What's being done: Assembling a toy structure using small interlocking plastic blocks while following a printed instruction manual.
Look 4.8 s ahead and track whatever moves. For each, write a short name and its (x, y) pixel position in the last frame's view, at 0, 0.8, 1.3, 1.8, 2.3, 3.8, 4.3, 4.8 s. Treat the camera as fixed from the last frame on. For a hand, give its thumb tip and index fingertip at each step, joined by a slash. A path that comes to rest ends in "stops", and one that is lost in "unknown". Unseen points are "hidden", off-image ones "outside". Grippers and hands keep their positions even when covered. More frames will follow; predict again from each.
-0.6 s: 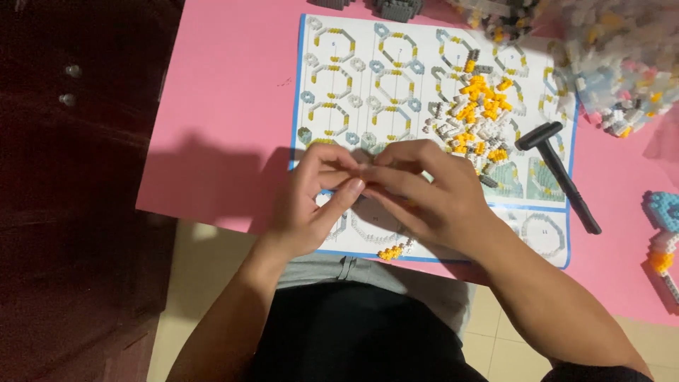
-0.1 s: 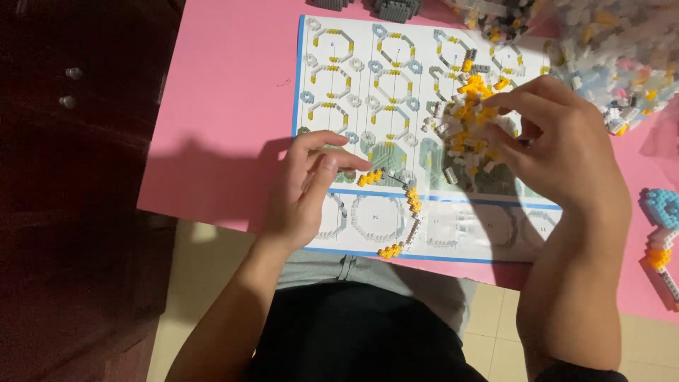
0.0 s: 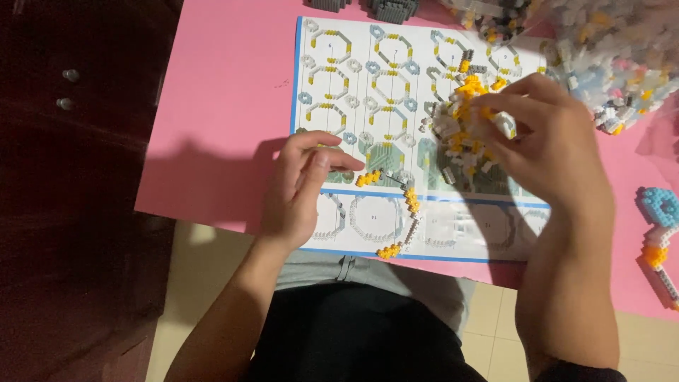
small white block: hidden (422, 127) (379, 142) (338, 156) (348, 157) (361, 168) stops
left hand: (325, 156)/(338, 145) (332, 162)/(349, 154) (358, 196)/(363, 185) (339, 166)/(349, 156) (345, 168)/(354, 152) (358, 175)/(363, 160) stops
right hand: (475, 123)/(473, 108) (426, 140)/(425, 132) (370, 204)/(360, 189) (370, 188)/(362, 162) (381, 181)/(376, 170) (371, 176)/(367, 168) stops

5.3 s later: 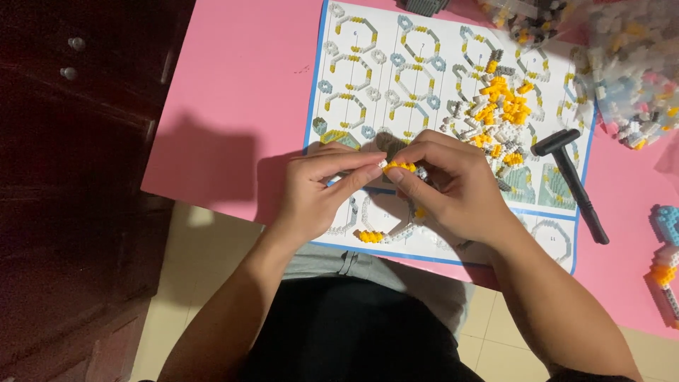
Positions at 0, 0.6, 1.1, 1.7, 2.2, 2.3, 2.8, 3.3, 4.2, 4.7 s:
curved yellow, white and gray block assembly: (420, 211) (423, 212) (426, 214) (426, 214) (439, 210) (440, 210) (432, 210) (433, 214) (497, 249) (454, 196)
small white block: (382, 163) (382, 165) (383, 163) (384, 165) (386, 164) (386, 163) (384, 171) (384, 169) (410, 233) (412, 170)
left hand: (377, 168)/(385, 155) (377, 170)/(386, 157) (377, 173)/(382, 146) (379, 172)/(390, 158) (380, 172)/(389, 157) (381, 172)/(388, 157) (384, 182)/(384, 174) (386, 178)/(384, 175) (457, 127)/(443, 120) (405, 137)/(408, 132)
right hand: (390, 169)/(388, 167) (391, 171)/(388, 171) (393, 174)/(389, 170) (391, 173)/(389, 170) (395, 172)/(390, 172) (402, 166)/(393, 174) (402, 172)/(393, 179) (397, 182)/(388, 181) (433, 242)/(418, 238) (428, 182)/(421, 183)

